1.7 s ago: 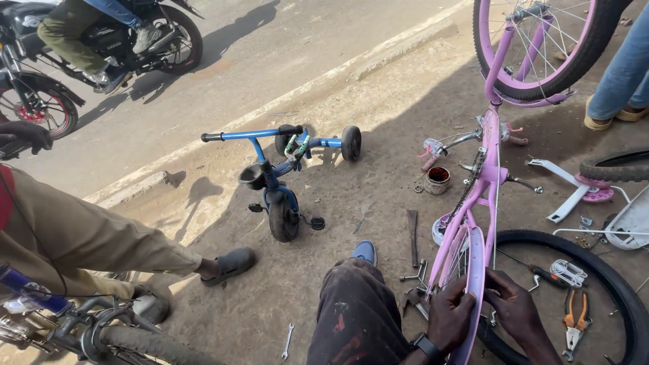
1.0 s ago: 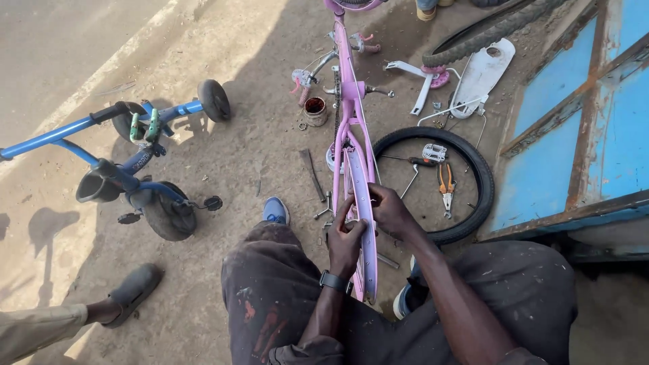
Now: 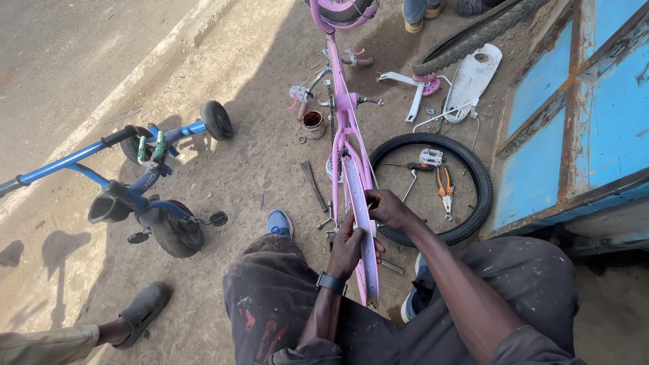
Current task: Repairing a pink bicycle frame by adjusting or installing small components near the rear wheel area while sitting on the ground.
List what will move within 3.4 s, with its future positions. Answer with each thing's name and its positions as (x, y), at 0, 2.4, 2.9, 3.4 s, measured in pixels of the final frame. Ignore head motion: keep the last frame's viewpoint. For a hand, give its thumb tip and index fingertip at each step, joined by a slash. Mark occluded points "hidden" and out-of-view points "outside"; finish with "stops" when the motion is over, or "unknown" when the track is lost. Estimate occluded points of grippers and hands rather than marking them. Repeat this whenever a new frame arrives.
pink bicycle frame: (345, 104) hidden hidden (363, 97)
pink spoked wheel rim without tire: (361, 228) hidden hidden (372, 207)
right hand: (355, 216)/(358, 207) outside outside (380, 189)/(372, 179)

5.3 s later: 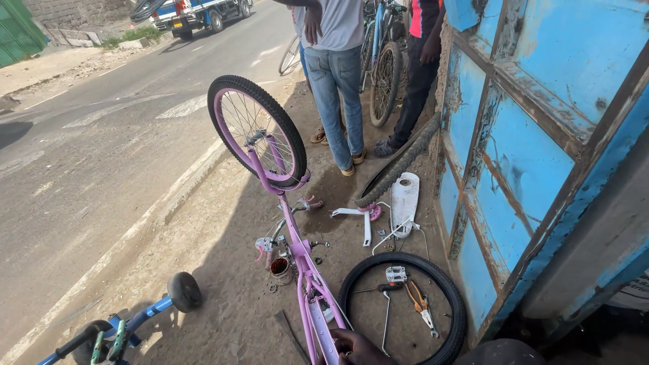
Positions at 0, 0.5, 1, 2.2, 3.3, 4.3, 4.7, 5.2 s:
pink bicycle frame: (301, 251) (301, 252) (295, 269) (290, 259) (289, 261) (292, 254) stops
pink spoked wheel rim without tire: (324, 340) (324, 338) (323, 359) outside outside outside stops
right hand: (335, 359)/(324, 335) (338, 359)/(326, 339) outside/(326, 361) (322, 332)/(324, 328) (326, 356)/(329, 349) (328, 361)/(329, 357) (331, 359)/(323, 347) (334, 354)/(323, 344)

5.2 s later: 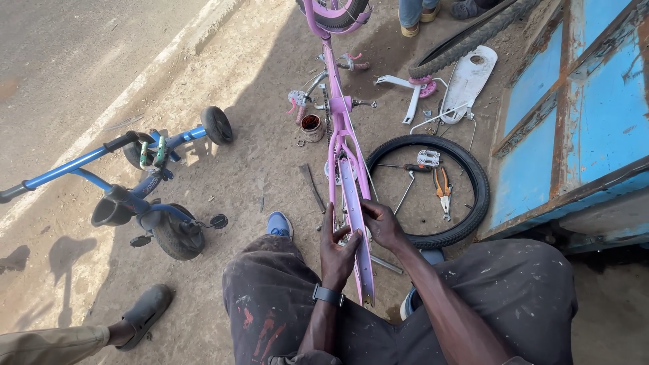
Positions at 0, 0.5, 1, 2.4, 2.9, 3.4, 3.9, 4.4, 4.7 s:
pink bicycle frame: (340, 105) (338, 104) (337, 105) (313, 118) (312, 116) (307, 121) (308, 115) (312, 110) (318, 108)
pink spoked wheel rim without tire: (356, 228) (356, 227) (354, 229) (345, 233) (349, 231) (342, 235) (348, 227) (344, 227) (352, 228)
left hand: (360, 233)/(330, 204) (360, 233)/(345, 209) (359, 231)/(332, 205) (369, 217)/(342, 196) (367, 218)/(338, 192) (361, 221)/(337, 197) (361, 218)/(334, 193) (362, 219)/(337, 193) (365, 222)/(327, 192)
right hand: (358, 216)/(350, 205) (355, 215)/(351, 200) (352, 219)/(356, 214) (343, 194)/(344, 188) (355, 188)/(355, 187) (350, 191)/(347, 190) (360, 197)/(359, 192) (352, 187)/(348, 176) (351, 192)/(346, 184)

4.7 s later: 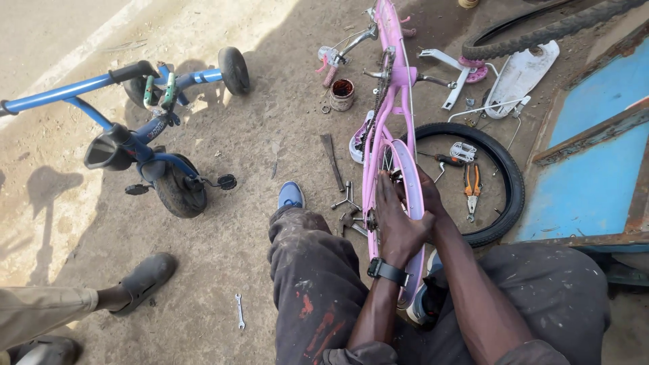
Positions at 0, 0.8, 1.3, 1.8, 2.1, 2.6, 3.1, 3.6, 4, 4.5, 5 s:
pink bicycle frame: (401, 77) (419, 80) (426, 80) (419, 80) stops
left hand: (429, 219)/(387, 175) (433, 225)/(408, 184) (434, 227)/(385, 185) (429, 231)/(402, 187) (426, 227)/(403, 190) (430, 232)/(412, 196) (429, 231)/(404, 203) (425, 237)/(404, 216) (421, 237)/(402, 202) (419, 238)/(402, 210) (426, 242)/(392, 197)
right hand: (409, 181)/(402, 170) (408, 182)/(408, 187) (411, 190)/(397, 186) (408, 183)/(404, 183) (411, 185)/(410, 183) (412, 180)/(391, 186) (420, 182)/(405, 187) (421, 198)/(409, 200) (424, 199)/(415, 192) (416, 201)/(411, 186) (412, 209)/(404, 198)

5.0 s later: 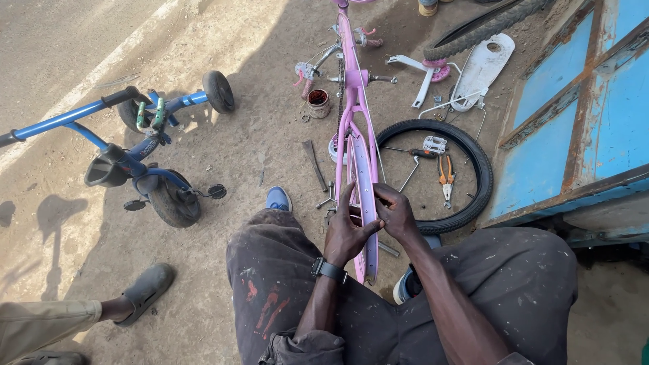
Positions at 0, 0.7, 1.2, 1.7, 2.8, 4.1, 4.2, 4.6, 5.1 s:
pink bicycle frame: (356, 80) (360, 80) (367, 81) (379, 82) (365, 80) stops
left hand: (381, 223)/(351, 187) (385, 237)/(377, 211) (386, 220)/(362, 196) (385, 220)/(362, 196) (382, 218)/(362, 190) (383, 225)/(358, 198) (383, 223)/(355, 194) (385, 222)/(353, 191) (385, 217)/(354, 184)
right hand: (369, 196)/(362, 187) (369, 211)/(367, 191) (377, 193)/(376, 186) (379, 191)/(370, 184) (378, 199)/(367, 183) (356, 203)/(362, 187) (355, 206)/(357, 189) (370, 204)/(362, 190) (364, 192)/(375, 196)

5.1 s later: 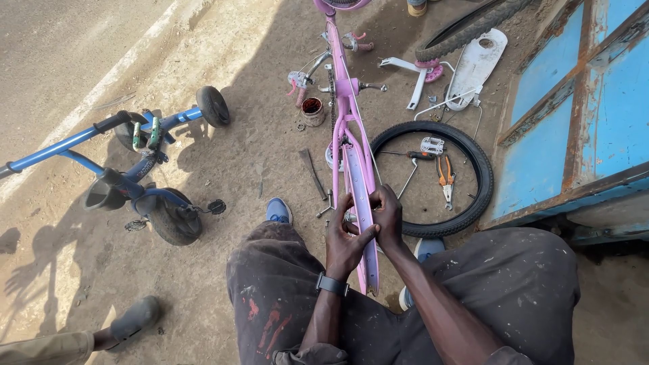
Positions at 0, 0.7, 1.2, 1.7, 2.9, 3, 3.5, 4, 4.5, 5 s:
left hand: (380, 226)/(347, 194) (370, 234)/(360, 199) (376, 233)/(357, 193) (376, 224)/(357, 200) (322, 224)/(324, 216) (323, 224)/(324, 216) (332, 221)/(332, 214) (339, 220)/(339, 213) (338, 221)/(338, 214) (342, 225)/(341, 217)
right hand: (358, 201)/(369, 204) (361, 209)/(367, 196) (365, 205)/(374, 206) (365, 203)/(370, 201) (363, 189)/(360, 185) (364, 191)/(361, 184) (367, 213)/(362, 208) (370, 263)/(364, 258) (370, 260)/(361, 254) (364, 210)/(360, 200)

